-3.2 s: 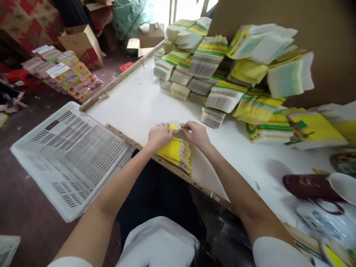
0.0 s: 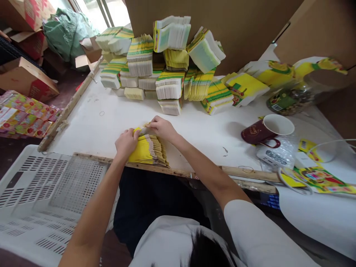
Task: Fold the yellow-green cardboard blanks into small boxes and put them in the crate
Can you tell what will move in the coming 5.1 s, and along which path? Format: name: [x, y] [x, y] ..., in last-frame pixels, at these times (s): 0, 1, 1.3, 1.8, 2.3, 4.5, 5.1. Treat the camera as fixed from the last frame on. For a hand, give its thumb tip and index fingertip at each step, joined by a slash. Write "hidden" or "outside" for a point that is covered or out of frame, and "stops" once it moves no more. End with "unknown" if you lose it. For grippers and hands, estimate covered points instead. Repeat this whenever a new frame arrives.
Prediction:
right hand: [150, 127]/[146, 128] [143, 126]/[145, 128] [135, 130]/[139, 133] [140, 130]/[145, 131] [152, 133]/[151, 135] [147, 128]/[144, 129] [149, 123]/[143, 120]

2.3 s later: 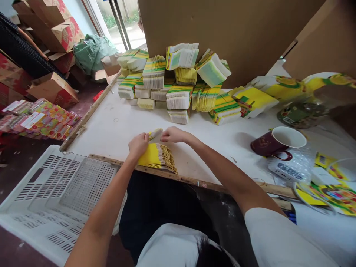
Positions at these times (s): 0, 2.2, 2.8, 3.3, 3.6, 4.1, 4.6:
right hand: [161, 139]/[160, 141] [157, 135]/[154, 135] [159, 130]/[154, 127] [156, 135]/[157, 136] [156, 135]/[157, 138] [155, 133]/[157, 136] [152, 138]/[157, 139]

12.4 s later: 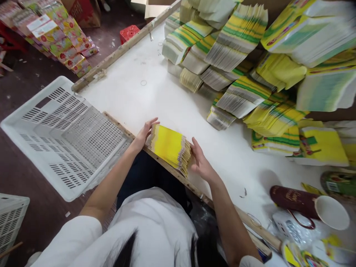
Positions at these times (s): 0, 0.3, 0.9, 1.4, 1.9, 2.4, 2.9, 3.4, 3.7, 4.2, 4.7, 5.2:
small stack of yellow-green cardboard blanks: [170, 147] [172, 145] [180, 144] [176, 136] [174, 135] stops
yellow-green cardboard box blank: hidden hidden hidden hidden hidden [178, 133] [131, 154] [133, 155] [134, 154] [124, 149] [127, 154] [148, 170]
left hand: [147, 122]/[158, 119] [156, 128]/[161, 122] [168, 157]/[166, 124] [167, 124]/[166, 128] [151, 123]/[151, 121] [129, 140]/[127, 131] [124, 153]/[147, 142] unknown
right hand: [190, 166]/[191, 138] [179, 159]/[194, 142] [187, 158]/[200, 140] [192, 137]/[195, 131] [187, 146]/[188, 132] [186, 147]/[188, 140] [148, 168]/[151, 165] [146, 167]/[151, 165] [146, 167]/[153, 165] [138, 168]/[141, 156] [151, 161]/[147, 163] [157, 169]/[160, 142]

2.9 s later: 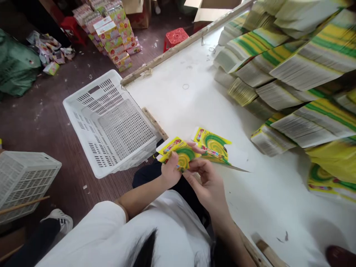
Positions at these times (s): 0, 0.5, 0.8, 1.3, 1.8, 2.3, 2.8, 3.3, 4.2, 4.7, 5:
yellow-green cardboard box blank: [178, 153] [176, 155] [178, 155] [171, 147] [174, 152] [191, 173] [189, 167] [189, 165] [183, 153] [127, 121] [135, 123]
right hand: [186, 171]/[191, 168] [184, 169]/[191, 169] [184, 170]/[192, 169] [176, 168]/[181, 157] [192, 165]/[187, 166] [204, 176]/[213, 149] [190, 176]/[192, 151] [193, 172]/[195, 152] [194, 166]/[191, 158] [229, 155]/[236, 142] [228, 157]/[237, 151]

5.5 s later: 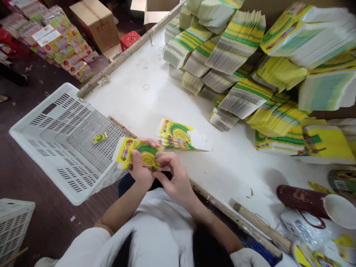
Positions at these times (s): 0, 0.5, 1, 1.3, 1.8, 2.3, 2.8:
yellow-green cardboard box blank: [139, 154] [145, 161] [147, 149] [158, 153] [167, 160] [167, 156] [170, 157]
left hand: [136, 151]/[148, 145] [140, 166]/[152, 150] unknown
right hand: [155, 170]/[159, 162] [156, 167]/[163, 154] [154, 166]/[158, 153] [170, 159]/[167, 159] [170, 167]/[182, 140] [168, 151]/[161, 136] [174, 150]/[167, 138]

